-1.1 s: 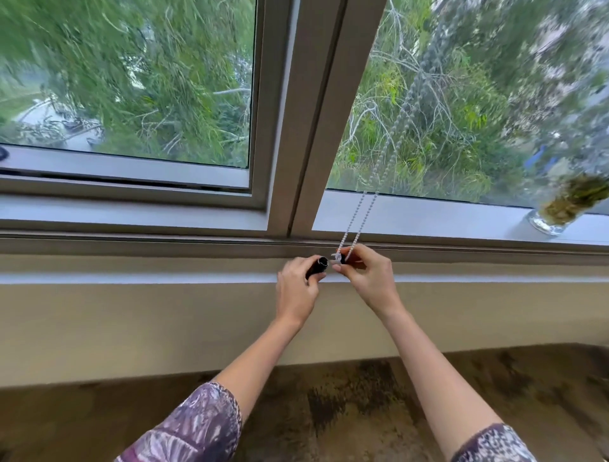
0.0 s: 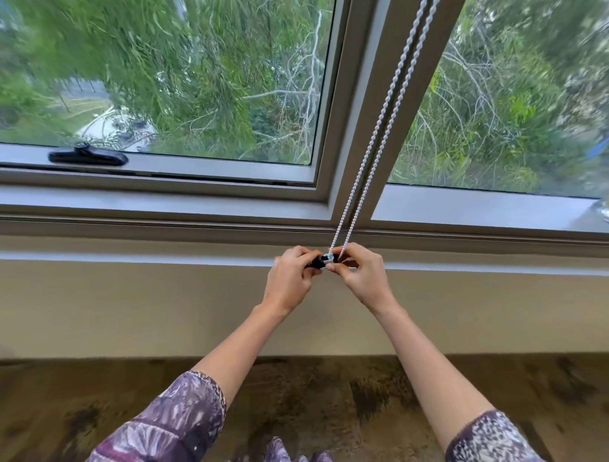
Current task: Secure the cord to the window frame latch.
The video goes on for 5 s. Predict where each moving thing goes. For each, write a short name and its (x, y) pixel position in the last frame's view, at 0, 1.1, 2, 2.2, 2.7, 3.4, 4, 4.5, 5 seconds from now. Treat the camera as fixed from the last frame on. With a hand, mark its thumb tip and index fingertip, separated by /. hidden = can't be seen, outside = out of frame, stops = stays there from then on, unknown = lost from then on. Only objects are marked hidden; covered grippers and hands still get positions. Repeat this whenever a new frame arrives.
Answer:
white beaded blind cord: (383, 129) (364, 125) (362, 127) (360, 122) (361, 116) (369, 112) (355, 112) (371, 117) (362, 117)
black cylindrical cord weight: (316, 263) (297, 266) (302, 264) (303, 264) (298, 263) (300, 264) (293, 268) (297, 266) (288, 261)
small black and silver cord clip: (331, 257) (311, 260) (315, 257) (315, 257) (312, 255) (313, 256) (325, 248) (316, 253) (305, 252)
left hand: (314, 269)/(320, 255) (294, 271)/(300, 259) (300, 269)/(304, 258) (303, 271)/(304, 256) (300, 272)/(308, 257) (302, 270)/(311, 258) (294, 276)/(294, 260) (297, 273)/(303, 262) (293, 270)/(299, 258)
right hand: (327, 266)/(330, 258) (307, 268)/(311, 262) (312, 261)/(317, 261) (313, 263)/(316, 257) (311, 261)/(317, 261) (314, 264)/(319, 262) (322, 256)/(323, 246) (314, 262)/(318, 253) (305, 261)/(308, 255)

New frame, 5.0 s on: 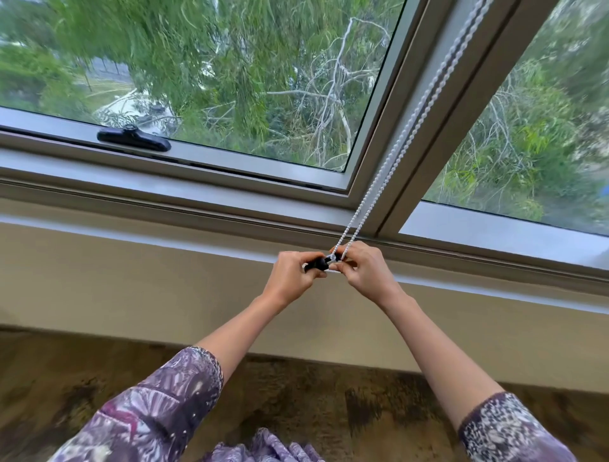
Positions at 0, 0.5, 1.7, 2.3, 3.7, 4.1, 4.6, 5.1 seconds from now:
white beaded blind cord: (409, 133) (402, 131) (422, 133) (386, 129) (409, 119) (414, 117) (451, 131) (408, 122)
black cylindrical cord weight: (317, 264) (310, 261) (315, 263) (304, 261) (323, 265) (341, 274) (353, 280) (351, 288)
small black and silver cord clip: (334, 257) (328, 256) (332, 258) (320, 254) (334, 256) (352, 264) (361, 269) (360, 274)
left hand: (321, 273)/(328, 262) (315, 272)/(322, 259) (319, 274)/(325, 262) (307, 269)/(312, 260) (329, 274)/(335, 260) (348, 285)/(353, 276) (357, 288)/(369, 279) (356, 299)/(359, 285)
right hand: (333, 266)/(337, 260) (327, 265)/(329, 254) (331, 267)/(331, 256) (320, 263)/(320, 253) (328, 264)/(331, 256) (346, 269)/(349, 262) (355, 274)/(358, 267) (353, 287)/(355, 276)

